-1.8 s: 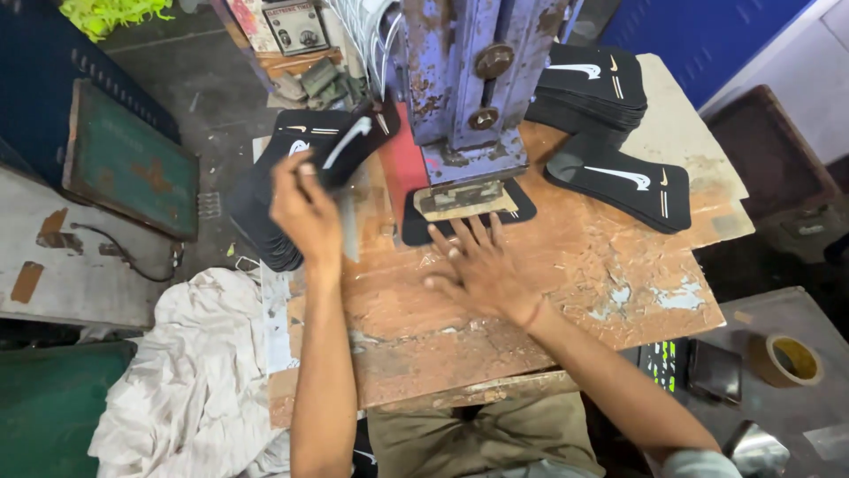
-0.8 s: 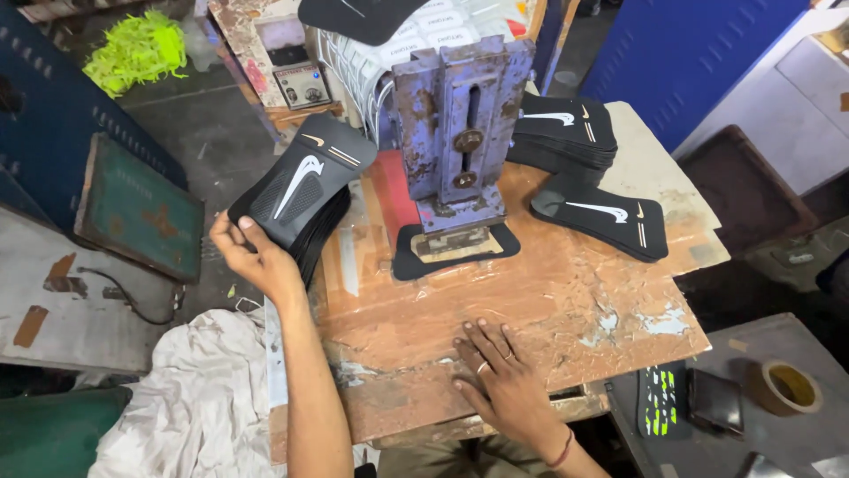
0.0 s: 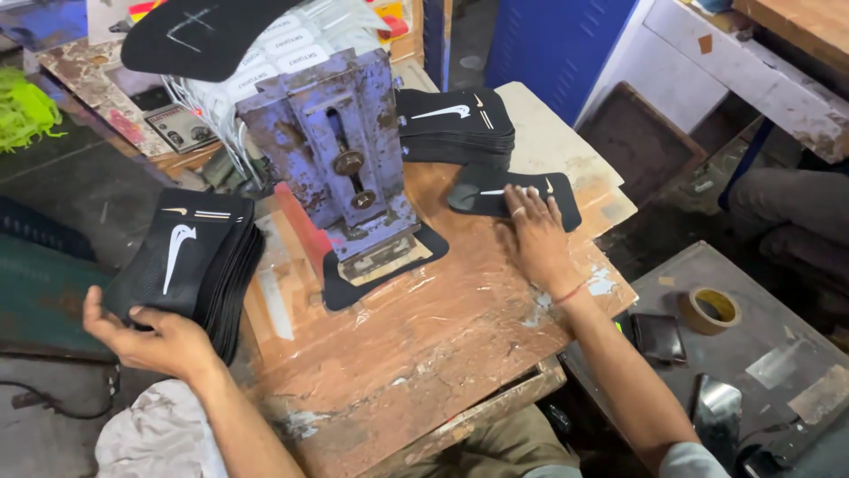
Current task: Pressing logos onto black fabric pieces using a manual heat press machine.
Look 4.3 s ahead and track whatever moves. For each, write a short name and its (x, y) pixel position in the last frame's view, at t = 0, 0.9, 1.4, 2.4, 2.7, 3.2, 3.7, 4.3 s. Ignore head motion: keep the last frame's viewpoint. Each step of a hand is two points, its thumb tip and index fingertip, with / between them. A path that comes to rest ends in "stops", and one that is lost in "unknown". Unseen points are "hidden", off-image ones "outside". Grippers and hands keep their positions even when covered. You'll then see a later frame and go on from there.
black fabric piece with white logo: (176, 258) (174, 278) (174, 278) hidden hidden hidden hidden hidden
black fabric piece with white logo: (386, 267) (386, 267) (381, 264) (164, 275) (180, 275) stops
black fabric piece with white logo: (513, 197) (418, 329) (422, 330) (417, 327) (419, 327) (402, 304) (376, 264) (380, 263)
left hand: (139, 316)/(97, 295) (304, 273)/(294, 258) (322, 273)/(313, 257) (117, 312)/(89, 292) (219, 289)/(148, 280) (220, 296)/(158, 287) (221, 300)/(157, 288) (223, 292)/(160, 279)
right hand: (501, 229)/(510, 194) (415, 358)/(417, 341) (418, 360)/(418, 341) (415, 358)/(416, 340) (415, 358)/(415, 338) (389, 392)/(376, 333) (351, 350)/(342, 297) (408, 396)/(395, 349)

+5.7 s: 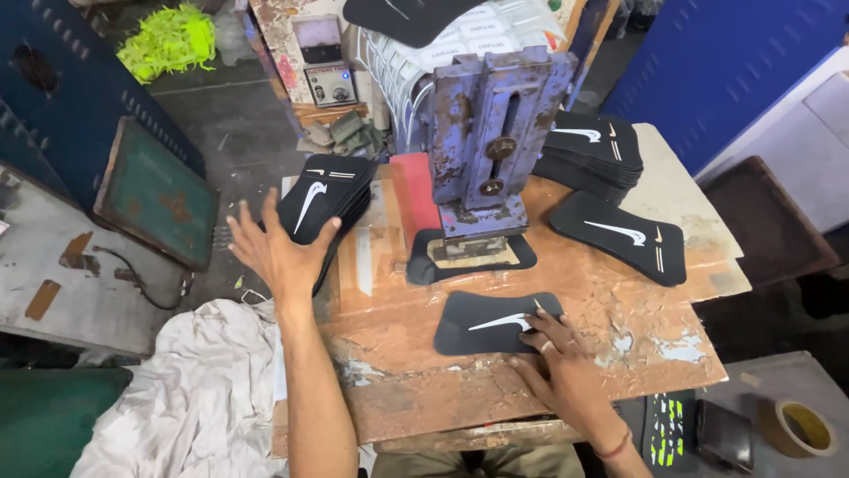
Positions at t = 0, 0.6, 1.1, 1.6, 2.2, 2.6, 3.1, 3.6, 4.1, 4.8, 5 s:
black fabric piece with white logo: (471, 256) (471, 256) (472, 253) (368, 189) (321, 183) (323, 184) (320, 185) (316, 208) stops
black fabric piece with white logo: (499, 323) (482, 322) (481, 322) (481, 273) (473, 257) stops
black fabric piece with white logo: (620, 236) (620, 236) (620, 236) (620, 236) (620, 236) (620, 236) (620, 236) (554, 316) (500, 321) stops
left hand: (334, 224)/(275, 192) (408, 244)/(402, 232) (419, 244)/(414, 230) (328, 207)/(329, 198) (264, 208)/(257, 198) (266, 210)/(259, 200) (264, 216)/(251, 196) (271, 214)/(251, 191) (360, 207)/(346, 184) (417, 250)/(414, 233) (420, 242)/(418, 227)
right hand: (518, 361)/(524, 337) (498, 349)/(508, 334) (492, 355)/(500, 334) (439, 356)/(445, 297) (443, 349)/(444, 295) (464, 396)/(466, 343) (517, 354)/(522, 312) (554, 340)/(551, 312) (495, 353)/(501, 330) (491, 356)/(496, 332) (482, 367)/(487, 335)

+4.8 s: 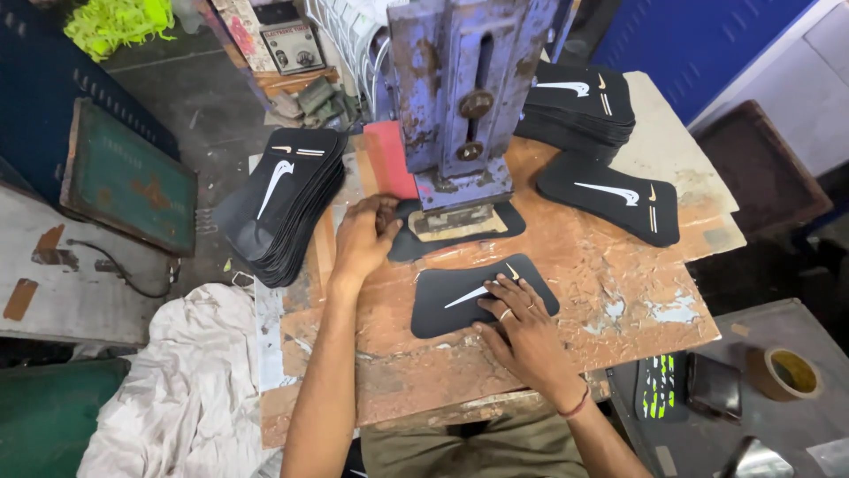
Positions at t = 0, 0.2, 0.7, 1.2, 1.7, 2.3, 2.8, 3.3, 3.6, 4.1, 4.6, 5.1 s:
black fabric piece with white logo: (456, 228) (460, 222) (339, 173) (293, 159) (291, 153) (290, 178) (283, 184) (283, 184) (283, 184) (283, 184) hidden hidden
black fabric piece with white logo: (480, 295) (482, 295) (462, 234) (459, 227) (459, 227) (459, 227) (459, 227) (459, 227) (459, 227) (455, 218) (304, 164) (295, 158)
black fabric piece with white logo: (610, 197) (610, 197) (610, 197) (610, 197) (610, 197) (622, 188) (485, 300) (481, 297) (481, 296) (479, 299) (457, 228) (459, 227)
left hand: (397, 224)/(393, 205) (400, 214)/(397, 199) (285, 193)/(285, 178) (231, 192)/(223, 176) (231, 193)/(217, 176) (234, 212)/(213, 179) (289, 185)/(267, 161) (391, 216)/(385, 207) (397, 228)/(393, 209) (391, 198)/(391, 188) (241, 195)/(236, 182) (229, 193)/(220, 181)
right hand: (478, 327)/(483, 303) (470, 339)/(473, 307) (421, 315)/(425, 258) (432, 326)/(430, 274) (451, 363)/(449, 318) (603, 218)/(636, 178) (484, 331)/(491, 294) (479, 326)/(486, 292) (479, 324)/(486, 292) (443, 380)/(450, 323) (423, 300)/(426, 249) (454, 353)/(451, 303)

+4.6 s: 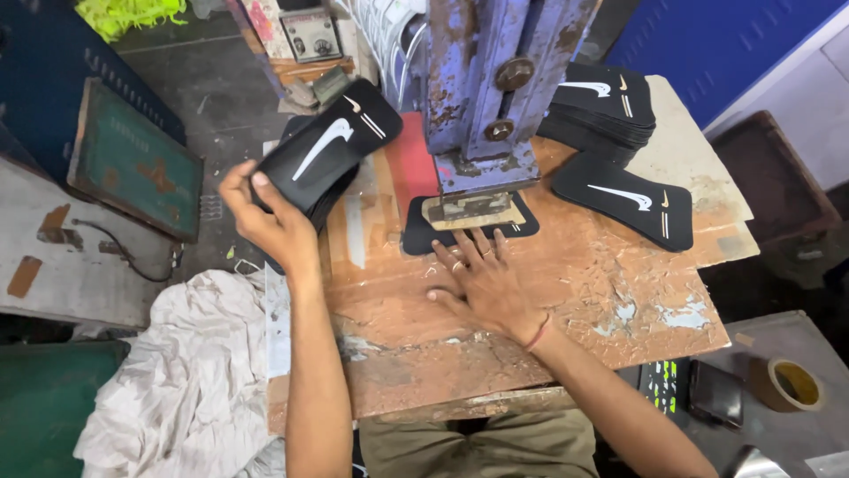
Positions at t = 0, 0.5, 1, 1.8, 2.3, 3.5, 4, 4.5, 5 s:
black fabric piece with white logo: (322, 149) (314, 143) (308, 141) (300, 168) (298, 167) (298, 167) hidden hidden hidden
black fabric piece with white logo: (470, 223) (472, 222) (472, 222) (472, 222) (472, 222) (398, 155) (306, 143) (305, 139) (297, 135)
black fabric piece with white logo: (624, 200) (624, 200) (624, 200) (570, 278) (493, 293) (483, 276) (472, 223) stops
left hand: (258, 176)/(253, 164) (245, 174)/(236, 162) (243, 176)/(227, 160) (323, 191)/(270, 166) (311, 167)/(275, 150) (362, 166)/(365, 157) (242, 175)/(237, 163) (245, 174)/(239, 162) (238, 177)/(219, 156)
right hand: (431, 293)/(437, 242) (460, 347)/(460, 298) (466, 350)/(467, 304) (568, 297)/(569, 270) (484, 325)/(494, 299) (451, 364)/(460, 300) (430, 297)/(439, 242) (465, 353)/(464, 305) (467, 351)/(468, 308)

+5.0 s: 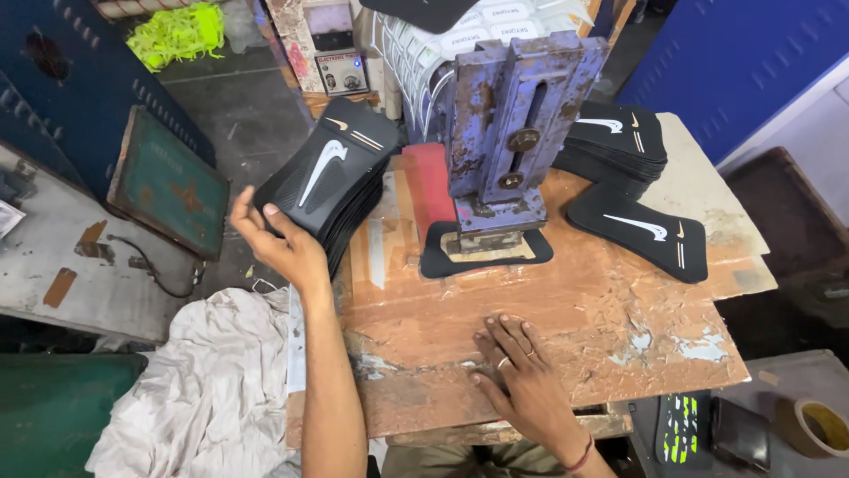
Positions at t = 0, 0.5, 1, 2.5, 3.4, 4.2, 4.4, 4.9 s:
black fabric piece with white logo: (322, 171) (315, 196) (315, 196) (315, 196) hidden hidden hidden hidden
black fabric piece with white logo: (486, 250) (486, 250) (486, 250) (361, 180) (330, 168) (322, 194) stops
black fabric piece with white logo: (639, 231) (606, 245) (509, 316) (482, 251) stops
black fabric piece with white logo: hidden (638, 230) (638, 230) (638, 230) (638, 230) (614, 244) (546, 304) (506, 312)
left hand: (265, 207)/(249, 188) (347, 217)/(291, 189) (332, 205)/(274, 182) (315, 200)/(314, 189) (275, 206)/(263, 193) (326, 210)/(279, 186) (343, 215)/(295, 194) (345, 198)/(325, 185)
right hand: (478, 378)/(479, 335) (626, 273)/(633, 247) (507, 343)/(515, 326) (442, 320)/(449, 268) (479, 376)/(480, 332) (631, 274)/(640, 250) (562, 333)/(563, 322) (509, 347)/(515, 324)

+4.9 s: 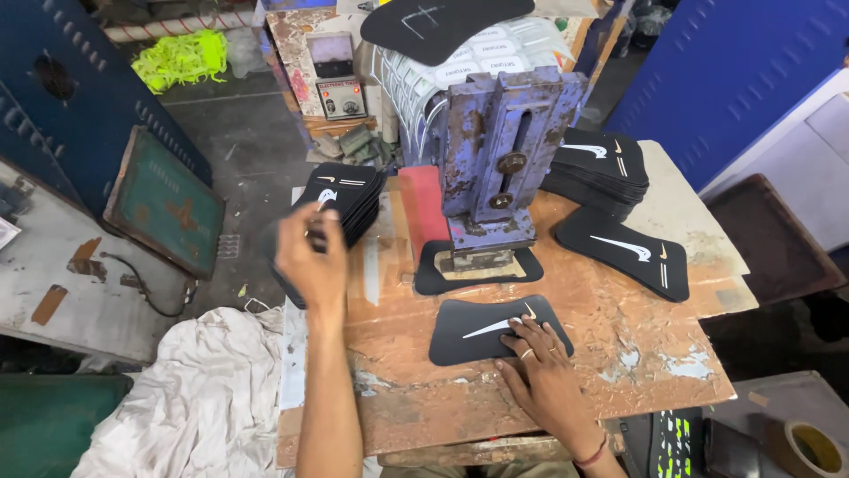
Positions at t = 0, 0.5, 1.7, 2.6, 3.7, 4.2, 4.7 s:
black fabric piece with white logo: (497, 329) (497, 335) (474, 267) stops
black fabric piece with white logo: (625, 252) (625, 252) (625, 252) (625, 252) (493, 332) stops
left hand: (342, 215)/(323, 203) (425, 269)/(421, 247) (329, 225)/(286, 198) (345, 234)/(309, 214) (386, 224)/(374, 199) (418, 268)/(420, 249) (424, 261)/(421, 241)
right hand: (501, 365)/(507, 341) (500, 370)/(506, 345) (449, 349)/(451, 299) (475, 397)/(476, 354) (487, 363)/(499, 340) stops

